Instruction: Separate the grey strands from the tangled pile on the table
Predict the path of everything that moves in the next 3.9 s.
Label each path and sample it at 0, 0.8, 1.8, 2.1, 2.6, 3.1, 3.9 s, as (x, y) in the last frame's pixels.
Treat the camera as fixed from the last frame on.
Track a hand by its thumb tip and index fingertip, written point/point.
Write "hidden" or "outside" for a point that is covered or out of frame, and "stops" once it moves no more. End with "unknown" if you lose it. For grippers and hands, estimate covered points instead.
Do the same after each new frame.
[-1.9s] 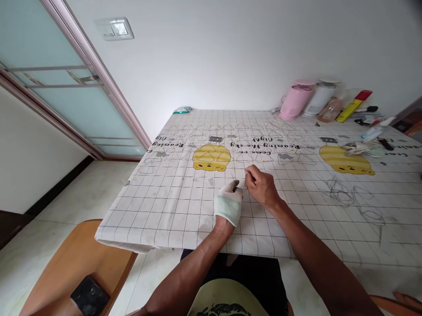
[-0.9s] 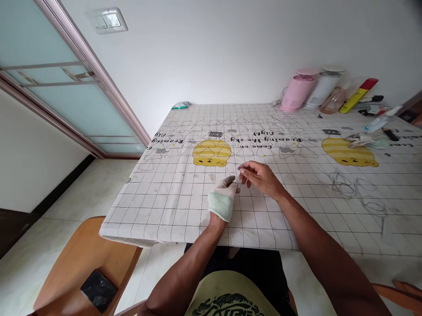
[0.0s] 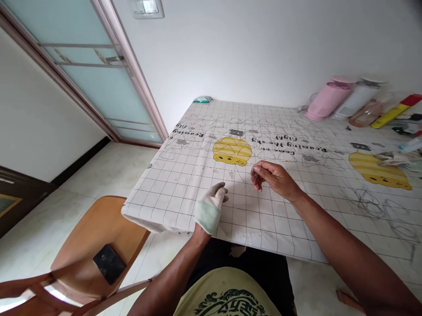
thin grey strand: (244, 176) (215, 179) (215, 186) (218, 186) (221, 186) stops
left hand: (223, 188)/(225, 184) (211, 186)/(213, 182) (205, 184)/(207, 185) (207, 185)/(209, 185) (210, 187)/(213, 186) (212, 188)/(214, 187) (209, 183)/(210, 184)
right hand: (256, 168)/(254, 178) (213, 177)/(222, 186) (225, 183)/(219, 184) (224, 183)/(222, 187) (223, 180)/(231, 191) (223, 179)/(219, 176) (228, 181)/(223, 182)

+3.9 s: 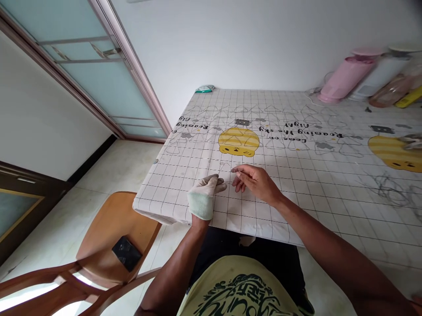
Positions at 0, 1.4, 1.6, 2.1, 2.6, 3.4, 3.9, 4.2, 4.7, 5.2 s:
thin grey strand: (229, 175) (228, 178) (229, 180) (229, 181) (222, 172) (201, 149) hidden hidden hidden hidden
thin grey strand: hidden hidden hidden hidden hidden hidden hidden hidden (418, 192) outside
left hand: (217, 176)/(219, 177) (214, 174)/(214, 179) (214, 175)/(215, 181) (215, 175)/(215, 182) (193, 171)/(196, 173) (187, 179)/(193, 177) (191, 179)/(192, 176) (233, 167)/(229, 164) (284, 177)/(277, 175) (281, 177)/(275, 177)
right hand: (237, 172)/(232, 174) (237, 183)/(231, 179) (236, 185)/(234, 188) (235, 184)/(233, 175) (223, 173)/(225, 176) (204, 148)/(205, 150) (267, 189)/(270, 198) (377, 212)/(372, 219) outside outside

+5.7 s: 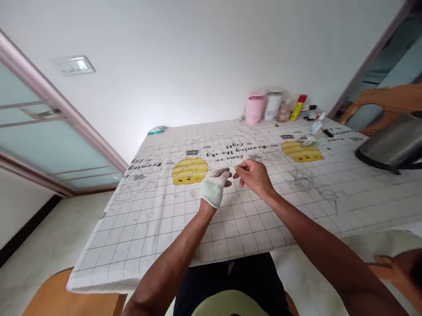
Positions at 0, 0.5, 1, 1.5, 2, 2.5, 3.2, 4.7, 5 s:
thin grey strand: (233, 171) (219, 175) (220, 180) (221, 180) (217, 179) (217, 175) (216, 178) (216, 182) (216, 182)
left hand: (228, 171)/(229, 169) (225, 182)/(227, 185) (225, 187)/(225, 190) (220, 187)/(223, 191) (219, 185)/(219, 187) (219, 179)/(218, 182) (210, 179)/(214, 184) (212, 184)/(217, 183) (211, 184)/(216, 185)
right hand: (235, 167)/(238, 172) (221, 172)/(217, 172) (221, 177)/(220, 177) (221, 175)/(219, 177) (220, 175)/(217, 177) (222, 172)/(219, 173) (219, 175)/(220, 179) (217, 182)/(218, 185) (218, 182)/(218, 185)

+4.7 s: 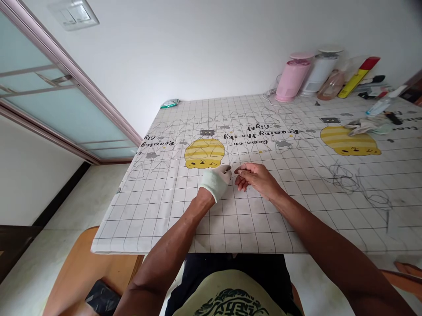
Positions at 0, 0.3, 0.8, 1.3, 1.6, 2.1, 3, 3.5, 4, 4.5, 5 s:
thin grey strand: (233, 170) (233, 170) (237, 166) (236, 166) (233, 165) (234, 172) (239, 167) (240, 165) (240, 165) (240, 167) (240, 170)
left hand: (229, 171)/(233, 171) (228, 172)/(233, 173) (230, 169)/(234, 170) (227, 165)/(230, 168) (218, 156)/(225, 160) (236, 167)/(234, 173) (234, 170)/(238, 165) (237, 169)/(240, 166) (237, 165)/(239, 170) (238, 172)/(240, 172) (239, 174)/(239, 179)
right hand: (236, 172)/(236, 174) (236, 171)/(236, 174) (241, 166)/(242, 166) (242, 165)/(244, 167) (242, 168)/(241, 168) (240, 173)/(235, 175) (242, 165)/(242, 174) (242, 161)/(242, 170) (243, 164)/(238, 164) (242, 166)/(236, 165) (241, 168)/(236, 167)

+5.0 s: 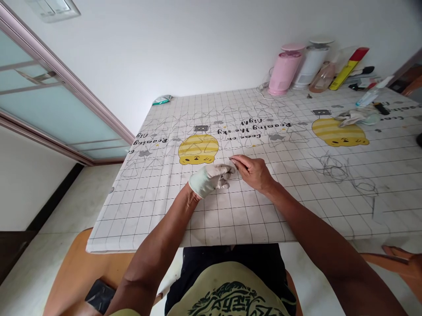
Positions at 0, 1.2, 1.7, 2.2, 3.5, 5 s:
thin grey strand: (233, 164) (236, 156) (228, 165) (231, 160) (229, 160) (236, 158)
left hand: (231, 168)/(232, 173) (230, 158)/(231, 158) (225, 161)/(228, 161) (225, 164)/(229, 159) (226, 159)/(228, 159) (228, 164)/(231, 165)
right hand: (234, 162)/(229, 162) (241, 154)/(240, 158) (232, 166)/(225, 165) (236, 162)/(233, 162) (233, 163)/(230, 163) (241, 154)/(239, 156)

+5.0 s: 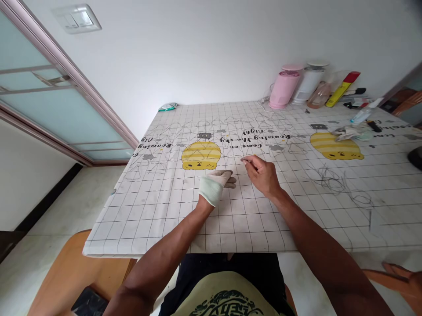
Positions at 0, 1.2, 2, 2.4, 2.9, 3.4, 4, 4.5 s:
thin grey strand: (238, 165) (231, 170) (232, 174) (234, 168) (234, 170) (234, 166) (232, 168) (235, 175)
left hand: (231, 171)/(233, 172) (225, 165)/(228, 165) (227, 166)/(229, 172) (229, 168)/(232, 170) (229, 172)/(233, 173) (222, 163)/(228, 170) (228, 173)/(232, 171) (235, 181)/(238, 183)
right hand: (244, 162)/(242, 163) (235, 170)/(234, 174) (234, 175)/(232, 182) (238, 167)/(238, 173) (239, 166)/(237, 171) (241, 163)/(240, 168) (237, 167)/(235, 169) (236, 174)/(234, 176)

